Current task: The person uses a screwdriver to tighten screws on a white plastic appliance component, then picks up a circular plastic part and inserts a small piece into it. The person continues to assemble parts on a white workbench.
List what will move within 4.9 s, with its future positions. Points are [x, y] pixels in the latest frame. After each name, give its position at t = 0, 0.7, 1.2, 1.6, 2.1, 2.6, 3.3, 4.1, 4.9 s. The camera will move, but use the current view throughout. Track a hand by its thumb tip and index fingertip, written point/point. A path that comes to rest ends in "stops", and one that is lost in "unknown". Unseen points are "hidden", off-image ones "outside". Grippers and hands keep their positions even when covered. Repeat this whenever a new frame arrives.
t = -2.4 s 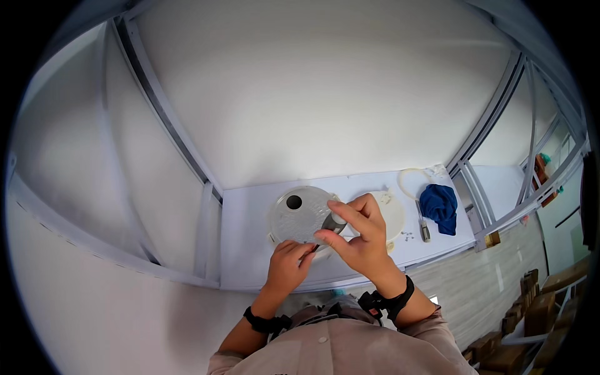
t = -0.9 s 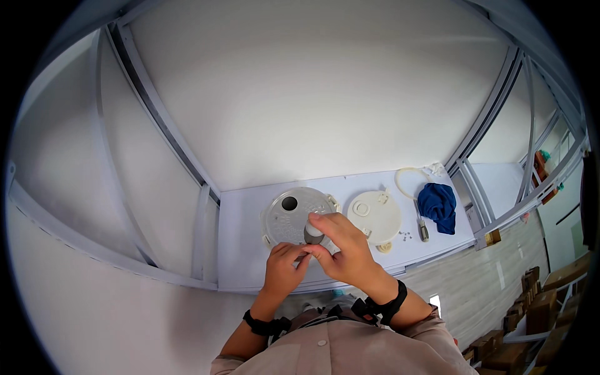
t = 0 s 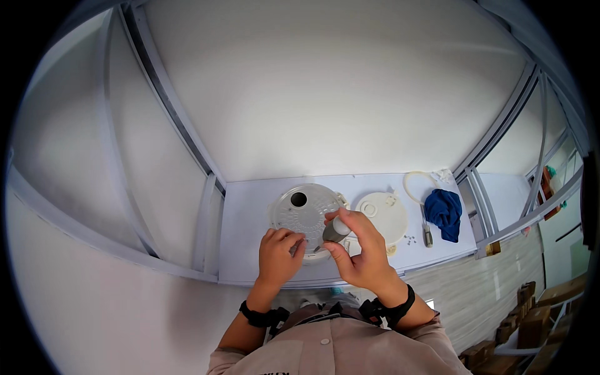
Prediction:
gray-handled screwdriver: [333, 232] [385, 216] [373, 224] [361, 236] [351, 240] [354, 216] [367, 226] [323, 246] [332, 247]
left hand: [304, 244]/[303, 237] [283, 232]/[279, 230] [277, 238]/[277, 237] [284, 247]/[282, 246] [287, 257]/[285, 255] [295, 264]/[294, 261] [283, 249]/[284, 246] [295, 254]/[294, 249] [301, 261]/[303, 255]
right hand: [326, 244]/[336, 208] [387, 222]/[426, 190] [373, 213]/[383, 190] [357, 223]/[360, 204] [347, 228]/[345, 211] [352, 206]/[354, 188] [369, 221]/[371, 194] [319, 241]/[313, 217] [326, 243]/[320, 222]

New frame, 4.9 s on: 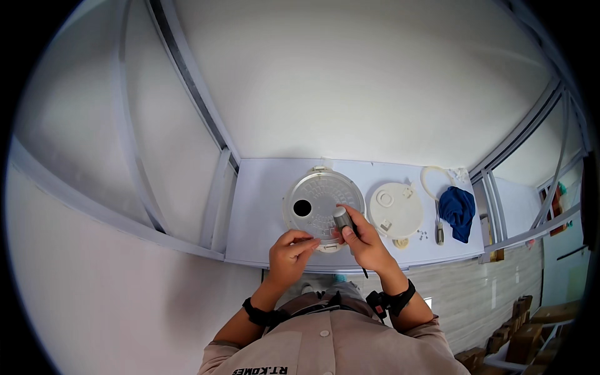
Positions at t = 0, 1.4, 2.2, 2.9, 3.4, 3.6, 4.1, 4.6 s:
gray-handled screwdriver: [349, 233] [346, 234] [370, 225] [360, 227] [352, 230] [347, 232] [346, 228] [342, 225]
right hand: [343, 228]/[338, 206] [340, 230]/[336, 207] [371, 230]/[378, 195] [360, 240]/[374, 204] [336, 247]/[366, 209] [321, 251]/[360, 209] [323, 246]/[351, 206] [320, 243]/[342, 204]

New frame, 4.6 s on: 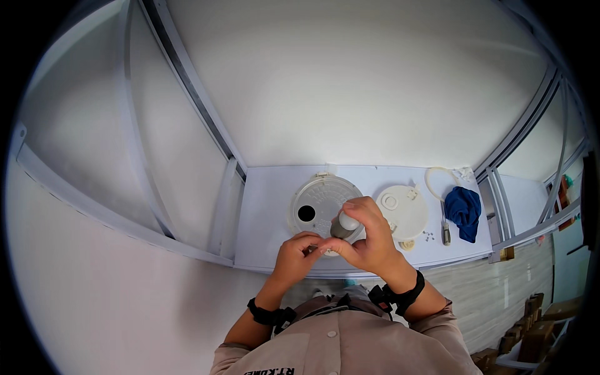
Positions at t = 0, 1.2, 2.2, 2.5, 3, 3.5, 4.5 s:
left hand: [322, 249]/[322, 242] [327, 249]/[323, 244] [333, 242]/[326, 237] [328, 242]/[325, 239] [325, 246]/[324, 236] stops
right hand: [322, 245]/[341, 206] [324, 241]/[324, 209] [332, 235]/[328, 209] [331, 242]/[326, 215] [334, 240]/[328, 209] [331, 251]/[327, 215] [329, 251]/[324, 225]

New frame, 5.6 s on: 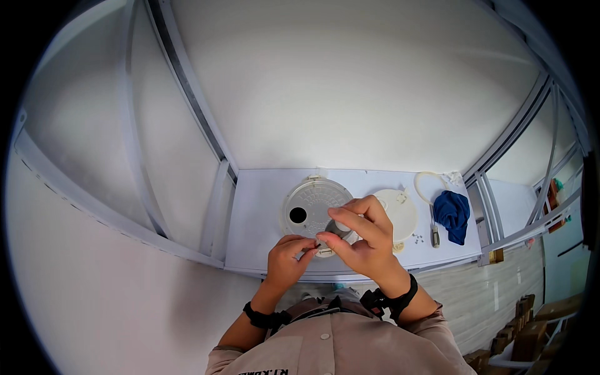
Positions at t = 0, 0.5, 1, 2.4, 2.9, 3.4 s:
gray-handled screwdriver: [336, 229] [333, 229] [329, 230] [366, 227] [405, 227] [423, 221]
right hand: [324, 240]/[326, 210] [323, 238]/[328, 210] [321, 243]/[326, 212] [358, 234]/[374, 195] [399, 234]/[419, 200] [433, 227]/[451, 191]

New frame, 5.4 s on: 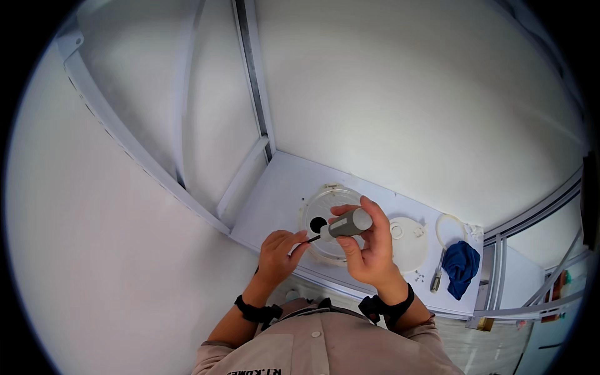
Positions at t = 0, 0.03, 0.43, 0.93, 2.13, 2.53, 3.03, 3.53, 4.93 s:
gray-handled screwdriver: [341, 226] [339, 225] [330, 215] [323, 210] [313, 216] [313, 220] [312, 222] [314, 226] [323, 220]
left hand: [307, 245]/[305, 234] [307, 245]/[305, 233] [311, 249]/[309, 231] [308, 249]/[308, 231] [313, 235]/[312, 224] [314, 235]/[310, 228] [313, 237]/[311, 230] stops
right hand: [338, 238]/[356, 196] [336, 237]/[353, 196] [326, 226]/[340, 187] [316, 219]/[332, 181] [311, 226]/[310, 197] [307, 235]/[308, 196] [308, 230]/[309, 198] [318, 231]/[316, 198] [313, 228]/[332, 201]

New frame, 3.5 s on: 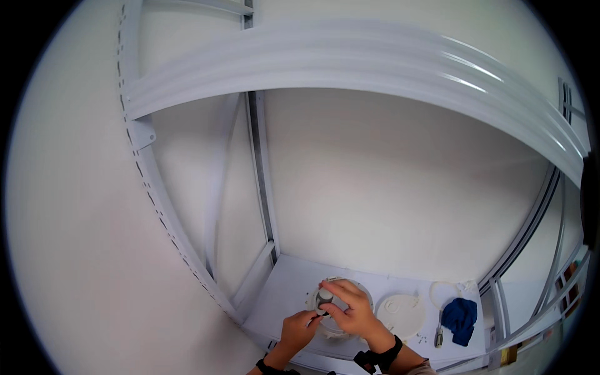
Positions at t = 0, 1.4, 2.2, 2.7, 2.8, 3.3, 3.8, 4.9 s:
gray-handled screwdriver: [322, 301] [328, 298] [325, 296] [324, 297] [324, 298] [326, 296] [323, 296] [332, 288]
right hand: [326, 305]/[323, 281] [321, 305]/[334, 283] [315, 307]/[318, 278] [315, 306]/[319, 277] [315, 307]/[317, 279] [315, 303]/[319, 273] [318, 308]/[316, 281] [330, 297]/[331, 268]

